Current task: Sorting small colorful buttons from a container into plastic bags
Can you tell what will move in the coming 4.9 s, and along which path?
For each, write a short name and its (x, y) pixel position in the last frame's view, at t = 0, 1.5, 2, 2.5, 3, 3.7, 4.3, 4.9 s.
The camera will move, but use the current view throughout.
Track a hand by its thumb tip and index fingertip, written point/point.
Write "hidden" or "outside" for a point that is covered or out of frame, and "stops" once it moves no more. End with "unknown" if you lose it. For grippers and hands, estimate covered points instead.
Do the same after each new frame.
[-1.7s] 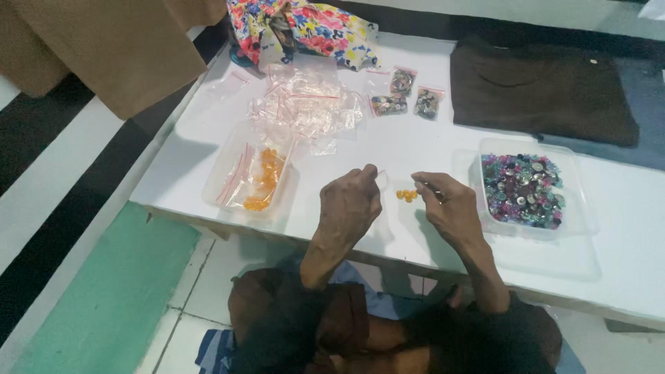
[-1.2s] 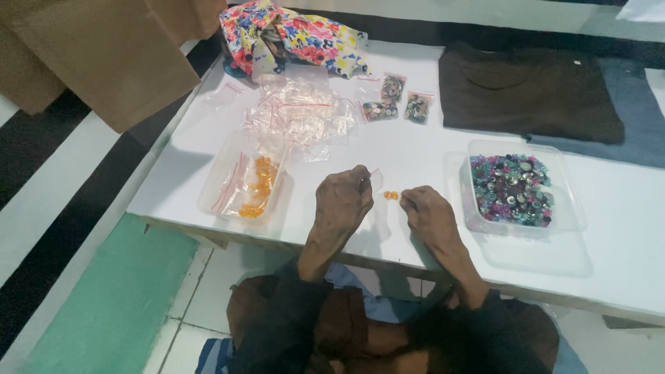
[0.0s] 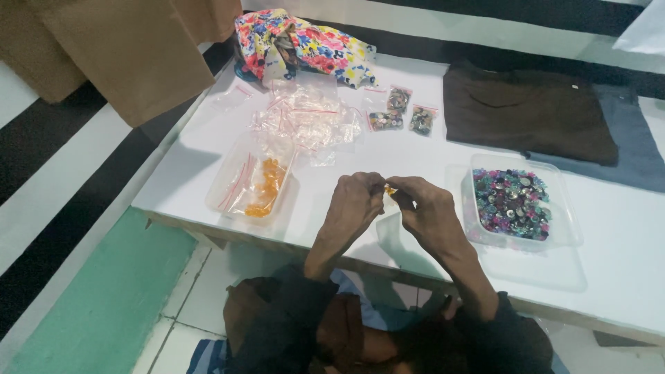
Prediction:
small clear zip bag: (386, 194) (381, 198) (380, 202) (382, 228) (318, 214) (259, 167) (269, 160) (264, 166)
bunch of orange buttons: (390, 190) (384, 193) (379, 211) (380, 237) (309, 227) hidden hidden hidden
left hand: (381, 188)/(385, 188) (372, 189)/(380, 188) (369, 194)/(379, 185) (384, 226)/(385, 214) (318, 198)/(321, 186) (241, 158)/(240, 161) (242, 149)/(247, 141) (256, 177)/(254, 172)
right hand: (394, 193)/(388, 179) (388, 190)/(379, 180) (392, 209)/(391, 206) (394, 219)/(390, 198) (323, 193)/(318, 165) (277, 160)/(277, 155) (282, 155)/(284, 154) (265, 170)/(275, 172)

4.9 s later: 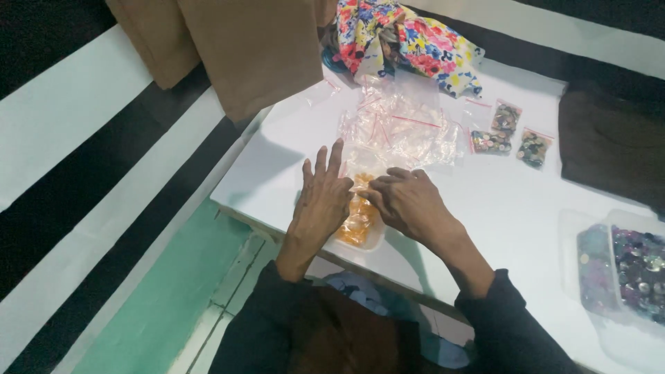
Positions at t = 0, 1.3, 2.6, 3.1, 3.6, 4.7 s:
left hand: (351, 196)/(347, 188) (570, 245)/(586, 243) (643, 268)/(661, 251) (624, 263)/(641, 252) outside (617, 266)/(627, 251)
right hand: (367, 193)/(369, 192) (600, 240)/(593, 232) outside/(658, 250) outside/(659, 251) outside/(654, 258) (664, 268)/(658, 253)

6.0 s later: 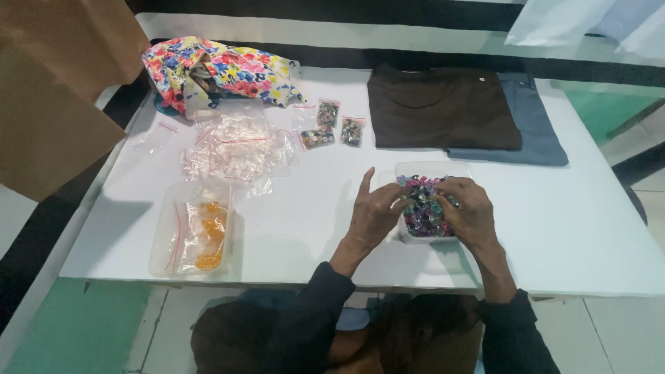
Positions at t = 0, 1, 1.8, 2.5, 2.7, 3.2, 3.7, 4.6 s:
left hand: (412, 200)/(405, 193) (319, 213)/(317, 200) (320, 215)/(318, 197) (403, 223)/(405, 221) (425, 219)/(433, 222) (414, 213)/(427, 203) (423, 197)/(434, 192) (436, 190)/(442, 187)
right hand: (435, 197)/(434, 188) (324, 215)/(328, 198) (326, 212)/(323, 207) (443, 205)/(435, 195) (462, 203)/(451, 198) (462, 191)/(455, 182) (449, 199)/(446, 195) (452, 212)/(452, 211)

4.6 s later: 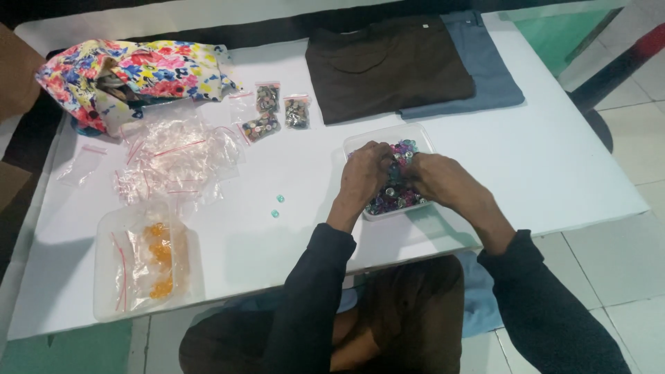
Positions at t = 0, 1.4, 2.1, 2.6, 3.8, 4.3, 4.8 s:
teal button: hidden hidden hidden hidden hidden (262, 237) (267, 210)
teal button: hidden hidden hidden hidden hidden (296, 236) (280, 207)
left hand: (387, 162)/(392, 157) (385, 177)/(377, 160) (390, 168)/(389, 144) (386, 166)/(391, 154) (381, 168)/(382, 165) (269, 238)/(261, 234) (266, 211)/(263, 205)
right hand: (407, 182)/(407, 180) (385, 177)/(380, 173) (396, 166)/(393, 154) (409, 152)/(407, 143) (390, 169)/(389, 166) (302, 242)/(296, 234) (274, 211)/(275, 190)

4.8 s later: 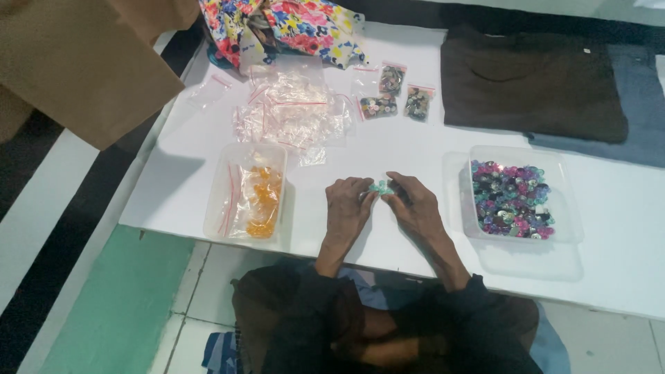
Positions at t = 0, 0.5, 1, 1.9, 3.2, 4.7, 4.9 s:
left hand: (376, 191)/(372, 183) (372, 196)/(375, 184) (373, 195)/(379, 184) (454, 208)/(459, 199) (502, 170)/(508, 162) (385, 209)/(384, 202) (384, 210)/(382, 192)
right hand: (383, 193)/(389, 173) (384, 195)/(386, 175) (388, 195)/(388, 176) (515, 196)/(509, 189) (510, 196)/(497, 188) (395, 211)/(395, 205) (392, 214)/(400, 194)

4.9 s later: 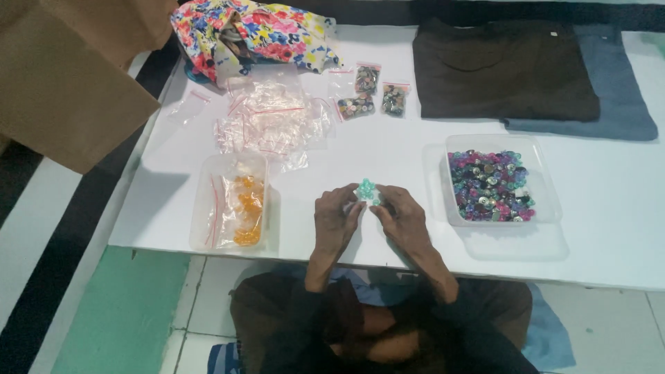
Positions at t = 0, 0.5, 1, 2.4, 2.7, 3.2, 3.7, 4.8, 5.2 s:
left hand: (363, 203)/(359, 186) (364, 199)/(359, 184) (360, 201)/(356, 181) (357, 204)/(355, 185) (356, 205)/(356, 187) (362, 197)/(356, 187) (463, 167)/(475, 155) (453, 157)/(464, 150) (463, 149)/(475, 141)
right hand: (370, 206)/(377, 186) (368, 200)/(372, 181) (371, 200)/(374, 182) (373, 201)/(377, 190) (374, 202)/(378, 192) (390, 212)/(390, 203) (475, 159)/(460, 156) (463, 163)/(464, 159) (480, 155)/(475, 147)

